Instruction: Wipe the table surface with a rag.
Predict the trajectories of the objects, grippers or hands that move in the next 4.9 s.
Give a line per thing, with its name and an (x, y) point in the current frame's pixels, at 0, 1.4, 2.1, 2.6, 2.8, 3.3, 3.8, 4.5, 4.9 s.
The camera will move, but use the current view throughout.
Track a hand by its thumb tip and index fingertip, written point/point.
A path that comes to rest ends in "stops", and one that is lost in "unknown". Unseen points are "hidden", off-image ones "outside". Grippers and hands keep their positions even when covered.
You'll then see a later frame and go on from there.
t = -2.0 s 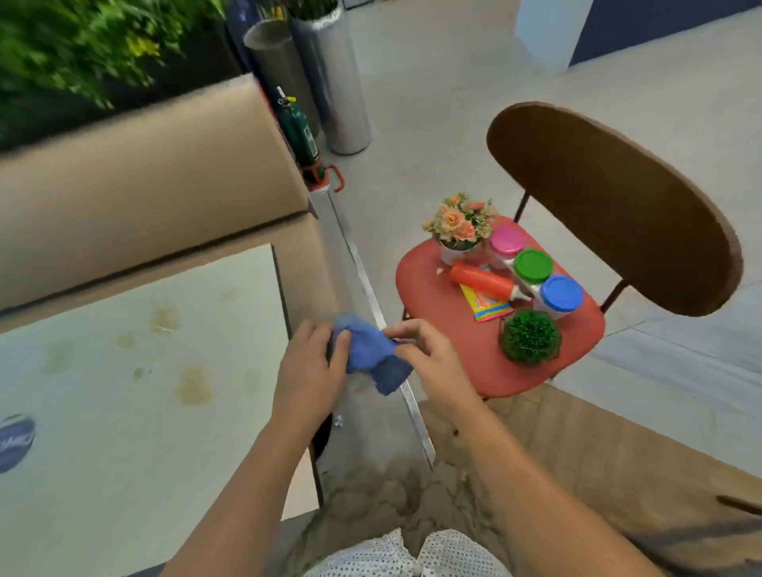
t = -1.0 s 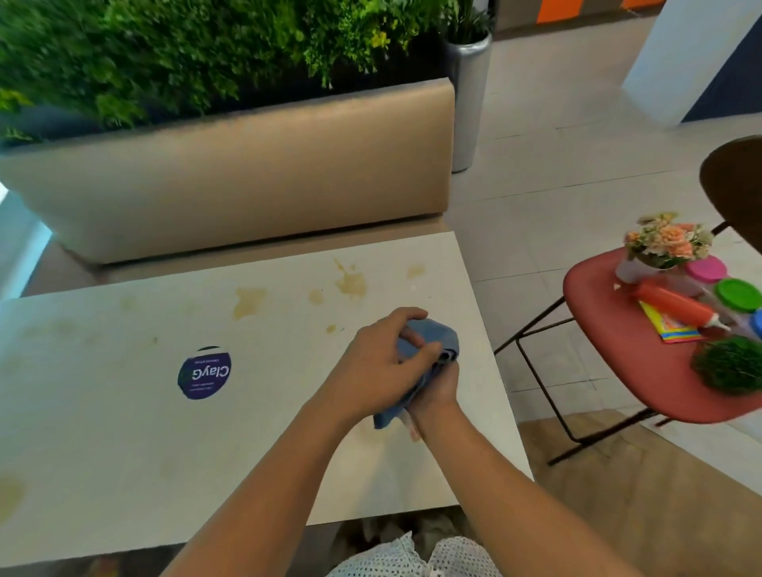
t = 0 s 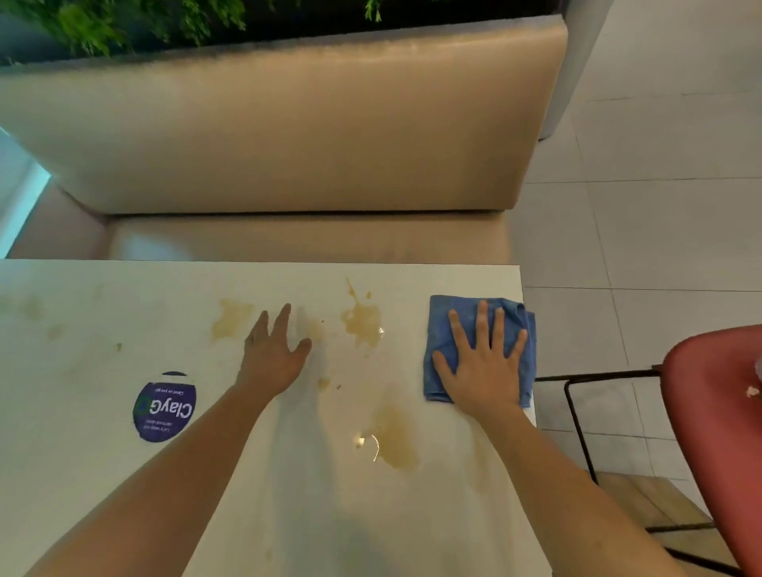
blue cleaning rag: (479, 349) (463, 329) (401, 319) (363, 351) (336, 317) (332, 330) (291, 379) (290, 403) (419, 401)
left hand: (308, 338)/(284, 305) (304, 384)/(293, 308) (302, 383)/(292, 308) (232, 379)/(191, 319) (215, 397)/(175, 336) (209, 399)/(175, 335) (203, 414)/(175, 336) (223, 400)/(204, 341) (300, 460)/(293, 404)
right hand: (440, 352)/(461, 311) (429, 329)/(453, 293) (377, 315)/(391, 284) (343, 346)/(356, 314) (315, 307)/(340, 283) (313, 323)/(338, 297) (271, 376)/(285, 342) (267, 401)/(280, 363) (399, 397)/(414, 360)

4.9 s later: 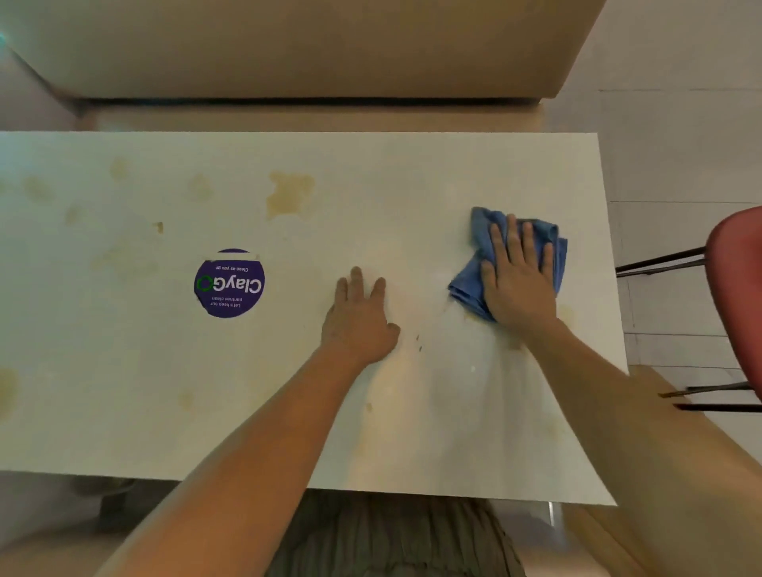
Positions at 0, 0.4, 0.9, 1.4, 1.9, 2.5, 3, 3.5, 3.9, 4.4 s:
blue cleaning rag: (510, 263) (466, 264) (493, 317) (564, 330) (580, 333) (541, 358) (440, 324) (357, 368) (472, 409) (363, 333)
left hand: (394, 322)/(377, 272) (412, 351)/(379, 290) (423, 383)/(377, 291) (416, 382)/(378, 289) (416, 382)/(380, 288) (412, 381)/(357, 294) (316, 369)/(292, 321) (291, 363)/(288, 320) (290, 362)/(289, 319) (281, 363)/(289, 322)
right hand: (490, 259)/(501, 225) (448, 264)/(443, 231) (467, 314)/(481, 274) (543, 327)/(565, 291) (564, 332)/(571, 292) (525, 355)/(541, 319) (422, 321)/(443, 287) (333, 365)/(357, 327) (458, 413)/(474, 372) (349, 333)/(339, 298)

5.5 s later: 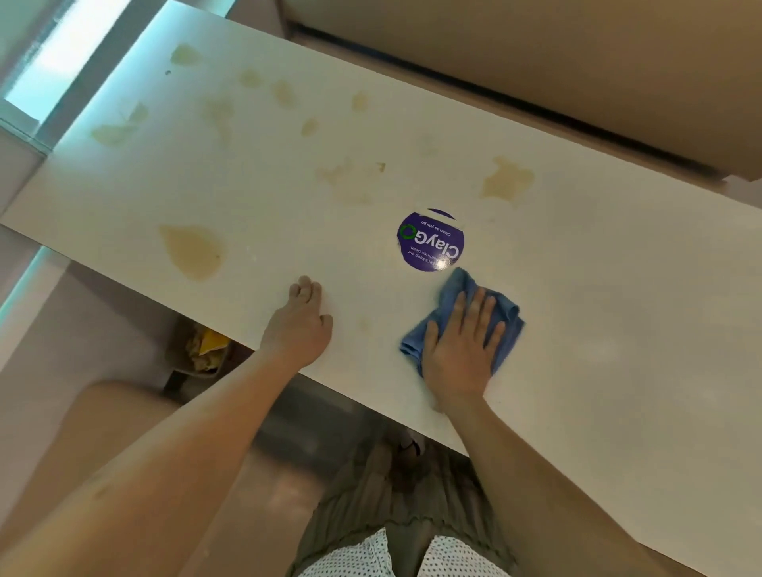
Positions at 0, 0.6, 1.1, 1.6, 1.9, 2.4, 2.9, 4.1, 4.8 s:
blue cleaning rag: (463, 327) (524, 343) (554, 405) (417, 318) (443, 335) (336, 275) (574, 292) (553, 193) (400, 142)
left hand: (320, 309)/(311, 277) (315, 315)/(309, 282) (321, 314)/(310, 283) (314, 309)/(313, 279) (301, 304)/(313, 276) (294, 312)/(308, 275) (345, 260)/(331, 221) (377, 266)/(322, 199) (376, 266)/(323, 199)
right hand: (438, 322)/(465, 294) (537, 331)/(517, 321) (524, 408)/(545, 378) (421, 323)/(419, 289) (421, 346)/(431, 308) (335, 282)/(336, 249) (576, 292)/(594, 266) (541, 206)/(569, 170) (402, 151)/(400, 115)

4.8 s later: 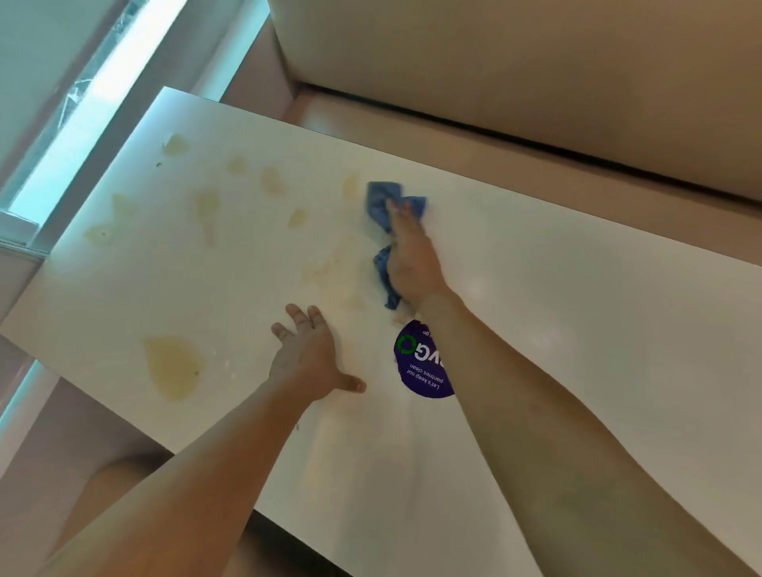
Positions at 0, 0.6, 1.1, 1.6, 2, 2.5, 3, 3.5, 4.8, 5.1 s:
blue cleaning rag: (394, 236) (366, 242) (430, 232) (313, 293) (342, 280) (314, 354) (302, 399) (248, 345) (349, 179) (272, 261)
left hand: (367, 390)/(308, 305) (365, 387)/(304, 304) (315, 359)/(246, 301) (242, 330)/(208, 301) (237, 334)/(212, 302) (210, 341)/(213, 307) (190, 348)/(209, 314) (150, 332)/(163, 300) (206, 284)/(171, 221) (204, 283)/(168, 220)
right hand: (397, 246)/(393, 204) (353, 262)/(352, 222) (415, 246)/(425, 204) (313, 313)/(292, 273) (327, 293)/(333, 252) (325, 361)/(316, 322) (276, 410)/(300, 367) (248, 356)/(255, 317) (335, 187)/(344, 152) (256, 266)/(258, 238)

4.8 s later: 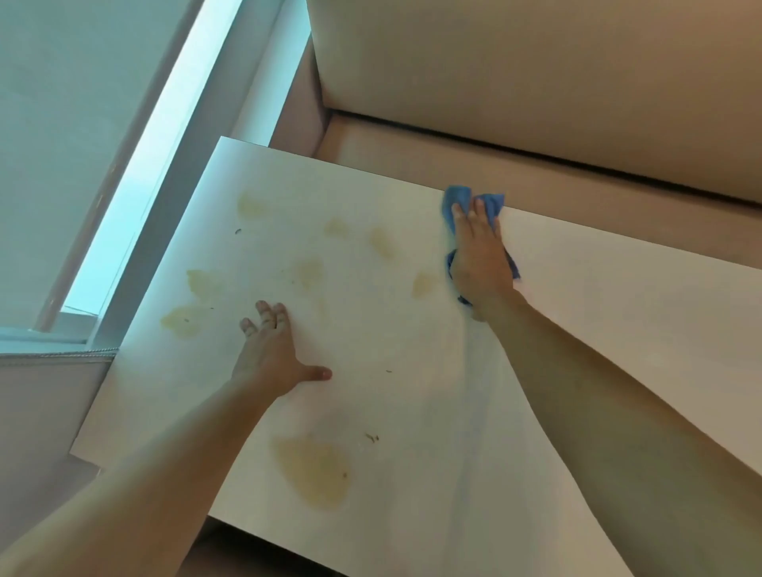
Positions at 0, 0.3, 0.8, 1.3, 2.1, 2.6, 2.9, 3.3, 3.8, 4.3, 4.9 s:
blue cleaning rag: (476, 240) (405, 339) (473, 348) (372, 380) (316, 409) (308, 441) (310, 422) (338, 380) (207, 499) (185, 504) (164, 543)
left hand: (333, 372)/(272, 300) (332, 372)/(270, 301) (329, 374)/(278, 318) (229, 458)/(207, 433) (196, 474)/(200, 436) (199, 474)/(203, 434) (192, 476)/(202, 434) (137, 466)/(144, 430) (126, 479)/(144, 434) (124, 484)/(144, 432) (123, 487)/(145, 432)
right hand: (465, 251)/(463, 209) (391, 347)/(381, 312) (469, 357)/(459, 314) (382, 390)/(357, 351) (317, 427)/(301, 378) (291, 464)/(292, 414) (303, 446)/(298, 394) (323, 399)/(324, 349) (217, 512)/(183, 491) (189, 529)/(158, 501) (160, 552)/(158, 525)

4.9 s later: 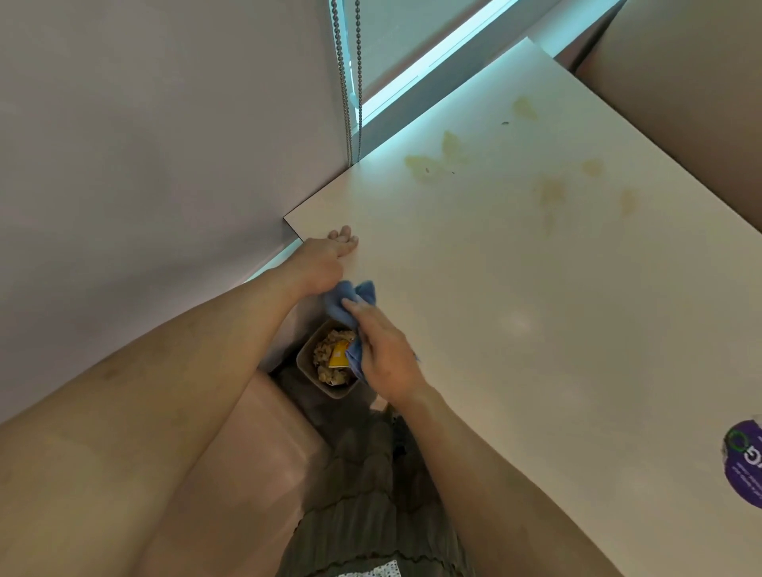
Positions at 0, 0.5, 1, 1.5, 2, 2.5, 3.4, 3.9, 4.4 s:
blue cleaning rag: (357, 321) (379, 301) (576, 273) (424, 285) (436, 311) (391, 300) (485, 291) (686, 302) (640, 182)
left hand: (323, 265)/(351, 236) (325, 265)/(350, 236) (353, 258)/(351, 240) (344, 255)/(356, 232) (329, 254)/(354, 230) (324, 254)/(352, 235) (392, 234)/(372, 214) (491, 213)/(462, 119) (496, 208)/(460, 123)
right hand: (358, 324)/(354, 306) (374, 327)/(358, 291) (582, 271)/(574, 247) (426, 306)/(411, 264) (431, 306)/(422, 303) (385, 313)/(380, 281) (495, 292)/(487, 264) (660, 296)/(695, 283) (618, 177)/(639, 160)

